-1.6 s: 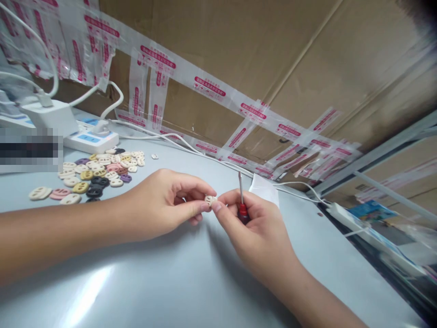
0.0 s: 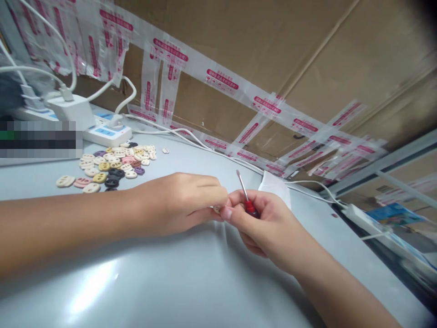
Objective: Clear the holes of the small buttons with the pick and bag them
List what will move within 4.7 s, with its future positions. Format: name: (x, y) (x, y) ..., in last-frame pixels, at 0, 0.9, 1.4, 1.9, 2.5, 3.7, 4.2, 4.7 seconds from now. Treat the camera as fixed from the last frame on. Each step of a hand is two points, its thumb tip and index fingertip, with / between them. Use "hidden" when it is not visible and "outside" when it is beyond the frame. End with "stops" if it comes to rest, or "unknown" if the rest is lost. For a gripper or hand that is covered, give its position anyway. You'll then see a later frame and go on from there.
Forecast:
small cream button: (217, 209) (243, 189) (263, 232) (260, 222) hidden hidden hidden hidden
pick with red and purple handle: (249, 204) (272, 186) (284, 230) (276, 225) (277, 228) hidden hidden hidden
white bag: (276, 189) (276, 189) (276, 189) (254, 203) (260, 202) hidden hidden (249, 210)
left hand: (219, 211)/(219, 220) (207, 192)/(208, 184) (190, 198)/(199, 207) (188, 204)/(190, 213) (188, 205)/(190, 214) (186, 205)/(188, 215) (186, 204)/(188, 214) (202, 221)/(208, 206)
right hand: (215, 212)/(225, 216) (241, 185)/(252, 197) (262, 235)/(270, 245) (260, 230)/(266, 231) (263, 231)/(264, 225) unknown

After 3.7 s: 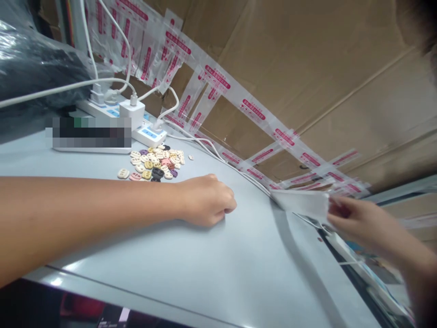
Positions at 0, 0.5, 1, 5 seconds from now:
left hand: (217, 209)/(218, 218) (217, 209)/(218, 217) (232, 225)/(233, 213) outside/(313, 306)

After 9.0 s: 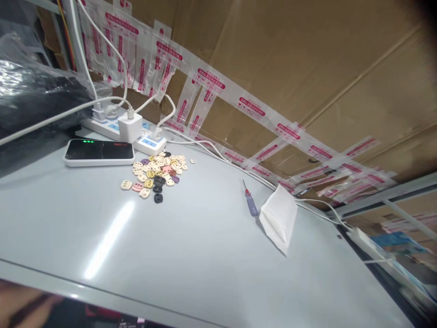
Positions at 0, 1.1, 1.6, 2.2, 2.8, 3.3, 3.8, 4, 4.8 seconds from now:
pick with red and purple handle: (250, 200) (250, 200) (245, 188) (249, 178) (234, 186) (228, 192) (225, 195) stops
small purple button: hidden hidden hidden (195, 177) (212, 183) (216, 179) (218, 185) stops

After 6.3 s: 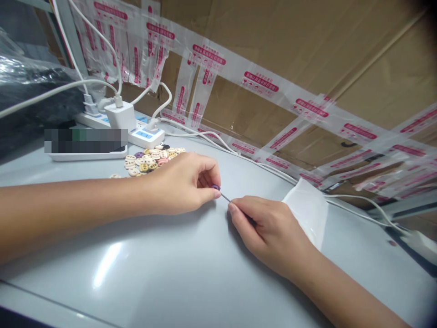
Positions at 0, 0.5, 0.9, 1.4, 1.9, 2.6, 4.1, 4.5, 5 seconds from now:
left hand: (219, 195)/(216, 192) (217, 191)/(217, 193) (221, 195)/(221, 194) (213, 191)/(213, 201) (211, 194)/(218, 197) (208, 194)/(214, 202) (218, 190)/(225, 187) (220, 192)/(227, 188) (222, 191)/(224, 193)

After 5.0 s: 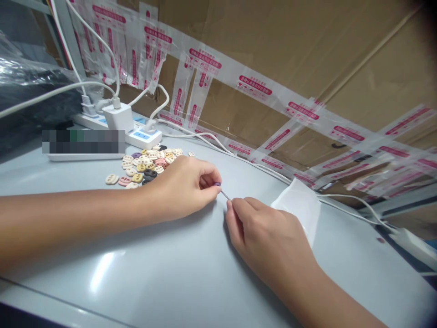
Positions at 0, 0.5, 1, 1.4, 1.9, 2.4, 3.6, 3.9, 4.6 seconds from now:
pick with red and purple handle: (226, 196) (223, 195) (227, 193) (229, 192) (227, 195) (223, 199) (251, 193) (249, 195) (248, 195)
small purple button: (217, 184) (215, 183) (219, 182) (219, 182) (219, 185) (215, 189) (229, 194) (226, 194) (216, 190)
left hand: (217, 190)/(219, 192) (217, 188)/(217, 189) (218, 188)/(222, 186) (218, 186)/(224, 183) (219, 190)/(224, 189) (214, 192)/(218, 199) (222, 191)/(221, 194) (224, 194)/(219, 200) (221, 195)/(217, 199)
right hand: (234, 209)/(239, 224) (233, 210)/(239, 227) (234, 205)/(239, 225) (234, 203)/(248, 225) (233, 207)/(245, 229) (232, 211)/(239, 230) (230, 190)/(233, 202) (229, 192)/(231, 203) (226, 190)/(229, 204)

